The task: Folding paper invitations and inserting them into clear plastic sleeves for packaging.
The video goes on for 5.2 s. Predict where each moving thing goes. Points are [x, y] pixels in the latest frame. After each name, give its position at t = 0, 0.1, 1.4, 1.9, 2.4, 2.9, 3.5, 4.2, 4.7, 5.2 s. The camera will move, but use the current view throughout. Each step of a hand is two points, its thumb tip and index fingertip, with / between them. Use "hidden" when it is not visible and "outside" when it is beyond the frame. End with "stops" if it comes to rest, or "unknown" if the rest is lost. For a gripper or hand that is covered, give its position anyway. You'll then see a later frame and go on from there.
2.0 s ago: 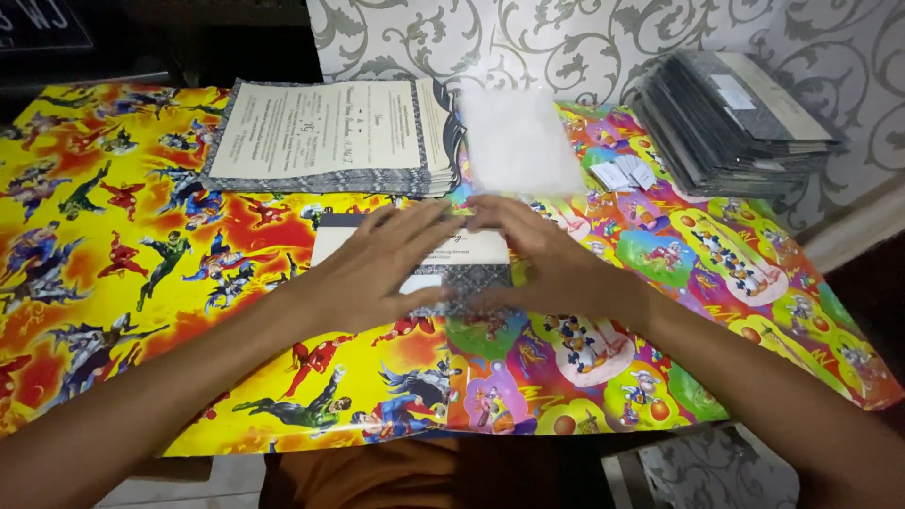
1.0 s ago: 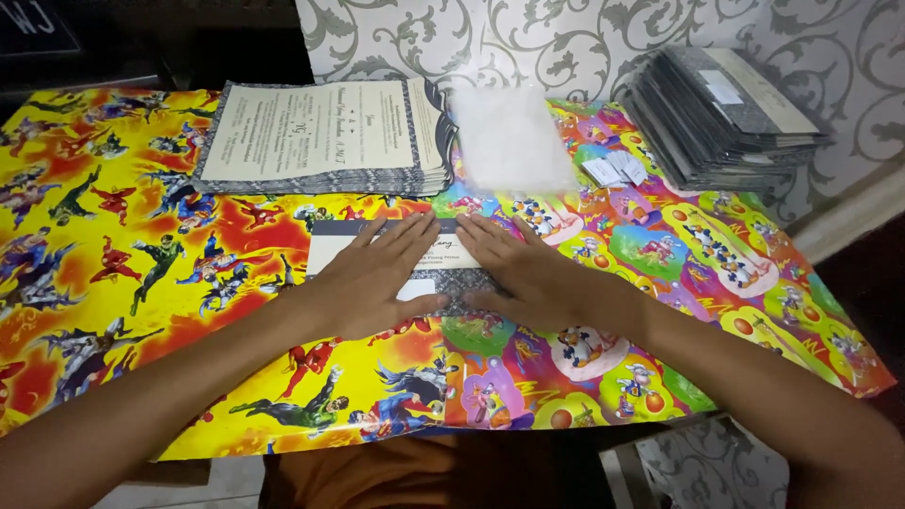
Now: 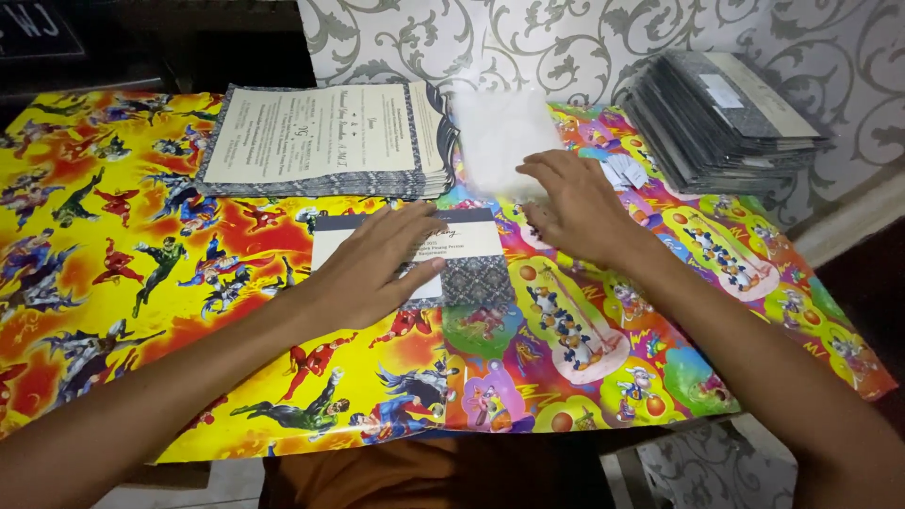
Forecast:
folded navy and cream invitation card: [412, 260] [412, 261] [328, 273] [325, 266] [304, 270] stops
clear plastic sleeve: hidden hidden [509, 142] [509, 147] [531, 144] [512, 153] [463, 201] [467, 186] [471, 183] [473, 194]
left hand: [442, 270]/[444, 229] [440, 272]/[445, 227] [413, 272]/[442, 237] [443, 293]/[442, 237] [432, 260]/[416, 260] [415, 210]/[385, 141] [405, 197]/[402, 193] [382, 195]/[397, 179] [390, 198]/[403, 182] [360, 167]/[407, 157]
right hand: [529, 209]/[518, 173] [533, 208]/[526, 172] [561, 154]/[561, 146] [558, 166]/[554, 155] [607, 112]/[596, 103] [600, 117]/[592, 114] [556, 149]/[546, 147] [559, 149]/[545, 147] [555, 144]/[549, 150] [548, 157]/[543, 152]

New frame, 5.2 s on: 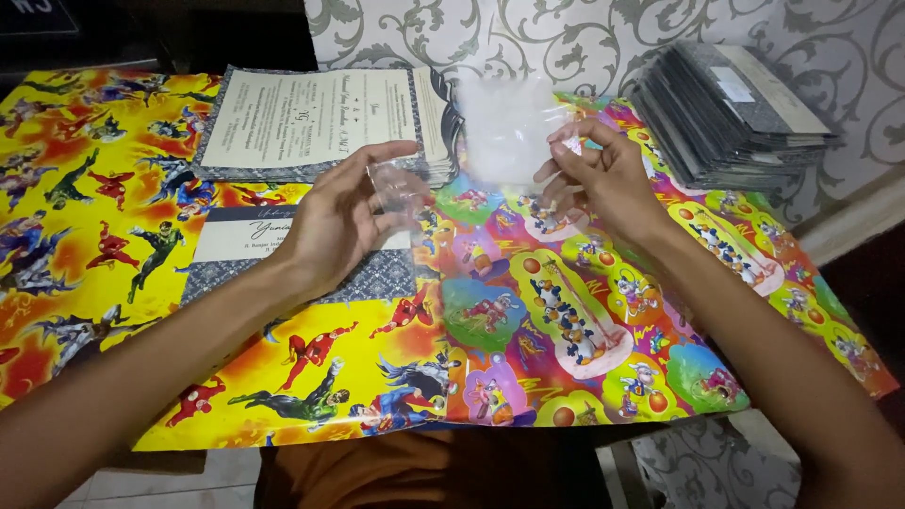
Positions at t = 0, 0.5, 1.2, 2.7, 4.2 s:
left hand: [363, 153]/[412, 144] [416, 197]/[419, 185] [376, 165]/[403, 166] [415, 198]/[407, 192] [417, 199]/[409, 196]

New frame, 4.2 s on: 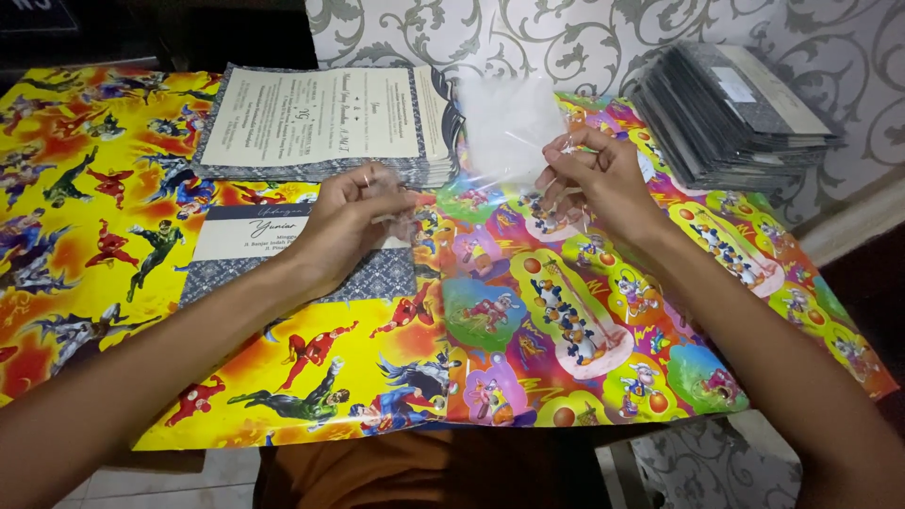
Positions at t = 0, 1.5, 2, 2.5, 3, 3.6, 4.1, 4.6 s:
clear plastic sleeve: [481, 187] [483, 180] [487, 143] [486, 145] [487, 145] [492, 148] [497, 151] [501, 143]
left hand: [418, 198]/[410, 195] [377, 168]/[387, 175] [358, 145]/[370, 150] [395, 176]/[370, 136] [395, 169]/[352, 126] [385, 175]/[344, 123] [407, 189]/[346, 111] [403, 194]/[367, 138]
right hand: [548, 154]/[542, 152] [567, 130]/[564, 137] [593, 117]/[591, 120] [581, 119]/[575, 136] [568, 138]/[567, 139] [596, 110]/[606, 112] [587, 121]/[587, 126] [589, 120]/[588, 115]

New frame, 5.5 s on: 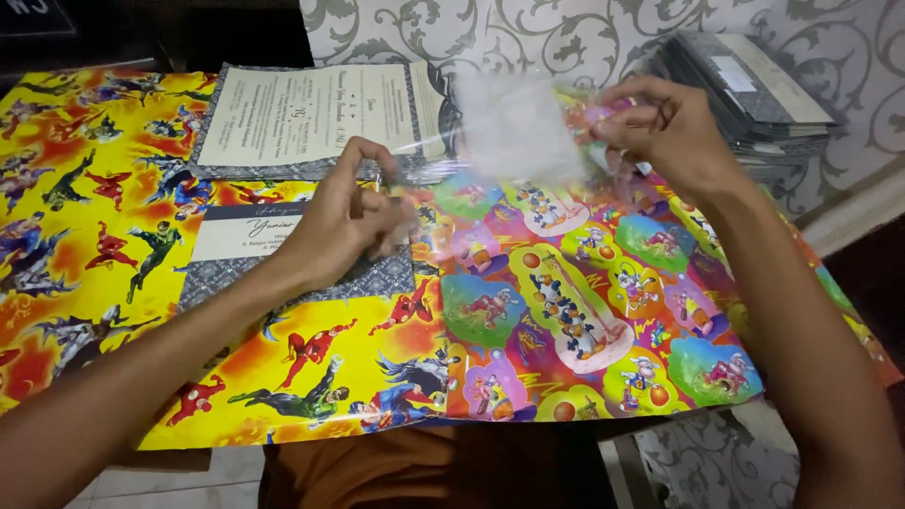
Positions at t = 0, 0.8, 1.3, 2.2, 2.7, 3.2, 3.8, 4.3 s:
clear plastic sleeve: [502, 148] [517, 163] [669, 123] [503, 160] [478, 202] [458, 182] [478, 163] [475, 186]
left hand: [412, 207]/[392, 180] [410, 219]/[412, 203] [430, 203]/[419, 158] [423, 176]/[423, 174] [461, 265]/[441, 220] [382, 138]/[422, 177] [425, 209]/[424, 182] [428, 219]/[429, 198]
right hand: [597, 132]/[594, 111] [629, 115]/[613, 109] [701, 50]/[701, 39] [608, 112]/[576, 170] [518, 191]/[505, 201] [508, 217]/[496, 212] [519, 194]/[512, 196] [530, 224]/[518, 191]

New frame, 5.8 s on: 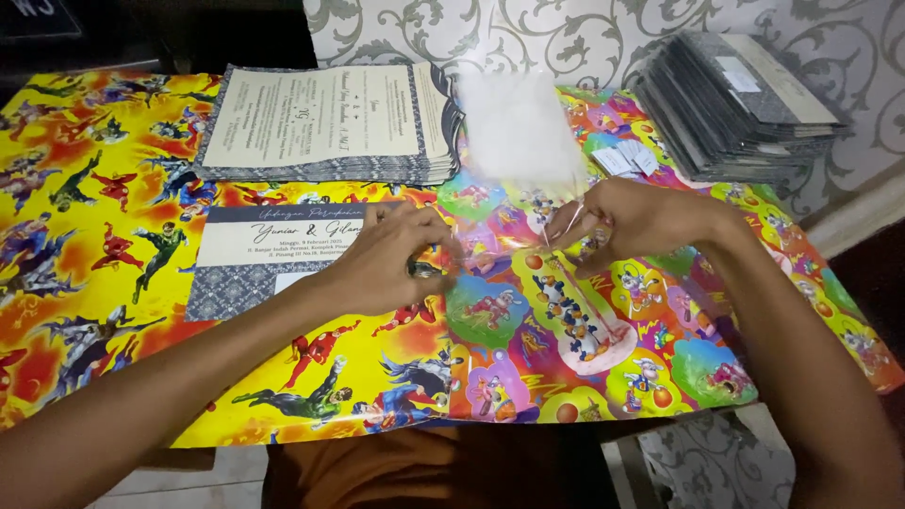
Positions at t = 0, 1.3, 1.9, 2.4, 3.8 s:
clear plastic sleeve: [506, 240] [509, 231] [514, 229] [512, 201] [517, 149]
left hand: [458, 282]/[458, 264] [462, 274]/[455, 262] [467, 268]/[455, 259] [458, 240]/[468, 215] [355, 280]/[353, 203]
right hand: [573, 273]/[551, 261] [574, 252]/[545, 230] [584, 245]/[554, 220] [575, 177]/[571, 146] [577, 165]/[574, 151]

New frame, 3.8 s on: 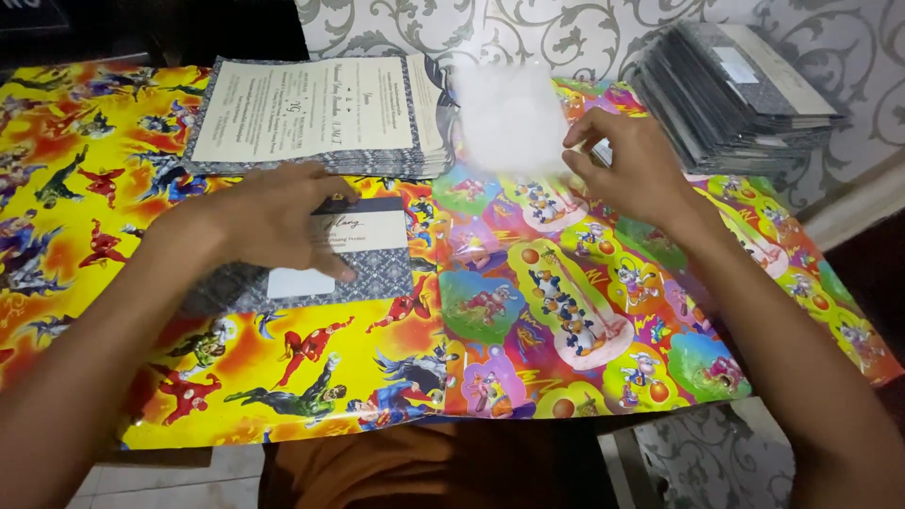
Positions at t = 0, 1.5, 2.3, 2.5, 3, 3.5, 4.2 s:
folded navy and cream invitation card: [294, 253] [414, 257] [409, 231] [408, 224] [415, 232] [401, 299] [457, 143]
left hand: [348, 276]/[346, 197] [392, 197]/[401, 233] [368, 225]/[392, 239] [368, 216]/[398, 246] [389, 199]/[442, 269] [398, 253]/[416, 320] [287, 120]/[418, 178]
right hand: [573, 158]/[570, 144] [508, 237]/[510, 178] [563, 157]/[552, 143] [600, 109]/[582, 132] [547, 205]/[541, 114] [511, 265]/[511, 153] [552, 163]/[548, 150]

